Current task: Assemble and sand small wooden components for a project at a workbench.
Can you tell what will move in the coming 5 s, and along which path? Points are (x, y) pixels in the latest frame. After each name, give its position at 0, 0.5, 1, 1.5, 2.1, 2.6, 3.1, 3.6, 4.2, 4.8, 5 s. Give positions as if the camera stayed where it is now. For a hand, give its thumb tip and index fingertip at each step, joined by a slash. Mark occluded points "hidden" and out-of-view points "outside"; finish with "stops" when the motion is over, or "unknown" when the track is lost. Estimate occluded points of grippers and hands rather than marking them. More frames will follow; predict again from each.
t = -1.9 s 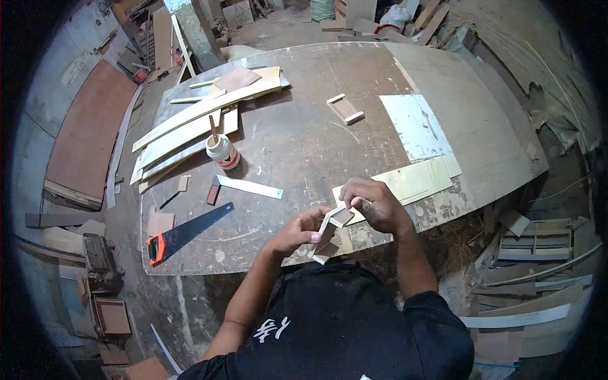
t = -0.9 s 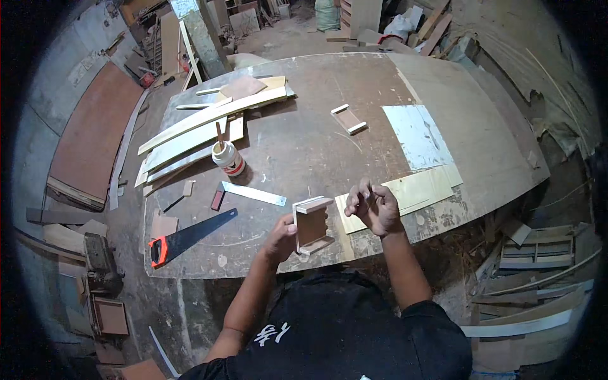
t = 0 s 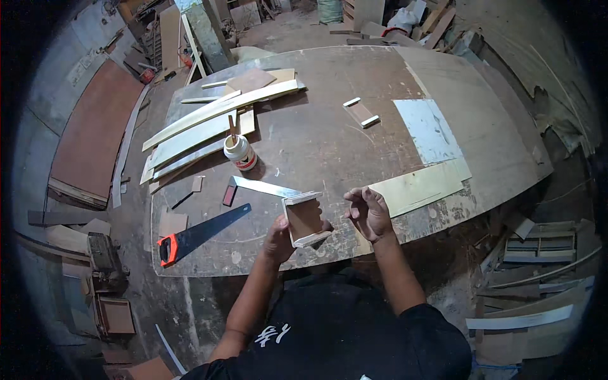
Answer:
small U-shaped wooden assembly: (305, 219) (275, 220) (254, 219) (258, 218) (264, 218) (280, 213) (308, 211) (323, 204) (332, 200) (325, 197) (325, 197)
left hand: (286, 221)/(313, 205) (254, 223)/(284, 206) (235, 221)/(259, 209) (237, 218)/(252, 214) (250, 216)/(258, 220) (266, 209)/(266, 217) (289, 209)/(295, 211) (306, 206)/(314, 206) (310, 202)/(327, 198) (300, 198)/(331, 192) (300, 198)/(329, 192)
right hand: (368, 189)/(356, 192) (335, 197)/(335, 199) (304, 201)/(303, 200) (300, 201)/(299, 204) (300, 199)/(301, 203) (334, 195)/(327, 200) (344, 206)/(344, 207) (360, 196)/(350, 201) (349, 226)/(349, 191) (345, 226)/(342, 193) (342, 227)/(341, 192)

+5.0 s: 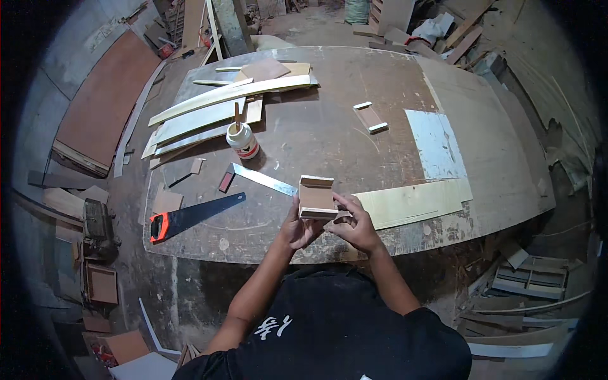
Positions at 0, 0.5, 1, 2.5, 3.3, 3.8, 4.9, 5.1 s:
small U-shaped wooden assembly: (317, 198) (320, 206) (321, 204) (319, 202) (315, 203) (315, 201) (300, 189) (303, 190)
left hand: (291, 196)/(322, 193) (302, 210)/(326, 191) (309, 212)/(327, 190) (305, 211)/(322, 189) (301, 207)/(318, 187) (298, 206)/(318, 187) (275, 191)/(304, 180) (279, 193)/(308, 182)
right hand: (330, 231)/(335, 196) (340, 244)/(339, 210) (326, 261)/(320, 228) (322, 251)/(318, 225) (327, 243)/(327, 218) (332, 236)/(335, 214) (318, 251)/(318, 211) (316, 256)/(314, 212)

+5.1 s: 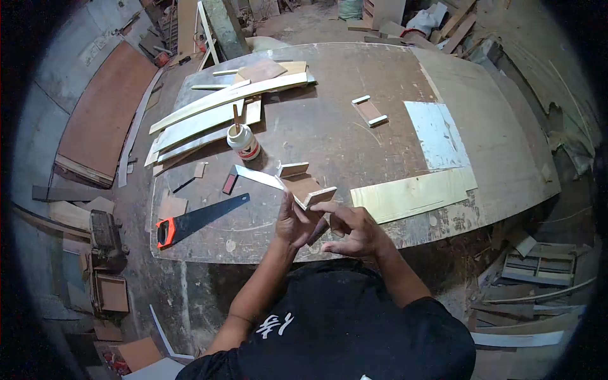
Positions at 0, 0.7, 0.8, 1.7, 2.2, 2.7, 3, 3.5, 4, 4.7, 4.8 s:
right hand: (321, 252)/(317, 207) (321, 247)/(317, 207) (320, 248)/(316, 208) (331, 228)/(331, 204) (328, 233)/(327, 207) (331, 228)/(331, 206) (338, 224)/(337, 206) (346, 220)/(341, 209) (369, 202)/(344, 209) (379, 197)/(371, 210) (381, 198)/(375, 211)

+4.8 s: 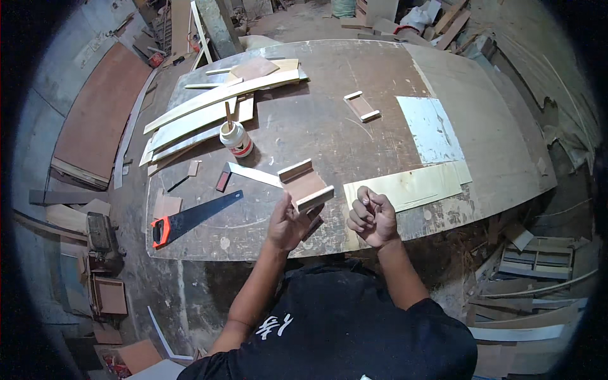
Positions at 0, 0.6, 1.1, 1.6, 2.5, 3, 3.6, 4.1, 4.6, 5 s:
small U-shaped wooden assembly: (306, 185) (308, 187) (294, 183) (270, 197) (260, 219) stops
left hand: (285, 193)/(305, 183) (292, 196)/(304, 193) (276, 193)/(287, 189) (258, 200)/(259, 206) (247, 214)/(247, 217) (253, 203)/(260, 194) (238, 191)/(249, 204) (271, 228)/(293, 221) (299, 247)/(324, 266) (327, 289)/(330, 278)
right hand: (372, 191)/(367, 204) (372, 203)/(375, 207) (360, 194)/(352, 201) (319, 189)/(324, 192) (279, 214)/(282, 216) (279, 195)/(264, 194) (266, 220)/(250, 204) (307, 263)/(279, 225) (345, 298)/(314, 264) (330, 322)/(329, 276)

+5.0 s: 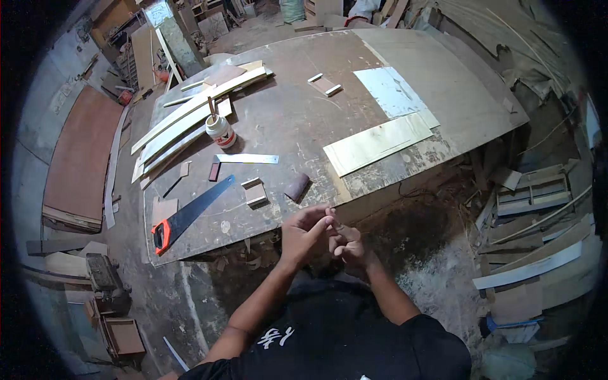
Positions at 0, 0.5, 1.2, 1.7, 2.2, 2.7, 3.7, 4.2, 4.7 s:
left hand: (327, 219)/(327, 209) (327, 223)/(327, 216) (320, 219)/(314, 216) (306, 210)/(304, 214) (302, 197)/(313, 204) (296, 196)/(310, 194) (296, 195)/(301, 201) (309, 204)/(317, 195) (314, 211)/(313, 203)
right hand: (340, 252)/(327, 212) (331, 260)/(333, 217) (329, 260)/(327, 217) (325, 256)/(320, 216) (318, 237)/(311, 207) (314, 235)/(309, 197) (315, 239)/(300, 210) (337, 212)/(309, 202) (344, 226)/(316, 208)

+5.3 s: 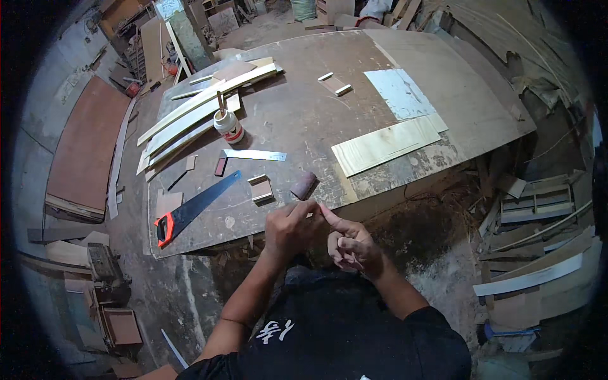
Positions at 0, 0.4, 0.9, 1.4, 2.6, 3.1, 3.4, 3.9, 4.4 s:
left hand: (317, 212)/(312, 209) (316, 213)/(310, 209) (313, 216)/(311, 219) (318, 223)/(318, 225) (291, 201)/(293, 194) (268, 184)/(265, 177) (258, 179)/(253, 174) (250, 175)/(244, 175) (249, 166)/(246, 159)
right hand: (342, 238)/(322, 209) (359, 228)/(323, 213) (351, 229)/(348, 230) (348, 219)/(343, 222) (319, 190)/(308, 189) (298, 178)/(288, 174) (286, 180)/(280, 172) (286, 175)/(271, 167) (256, 183)/(260, 167)

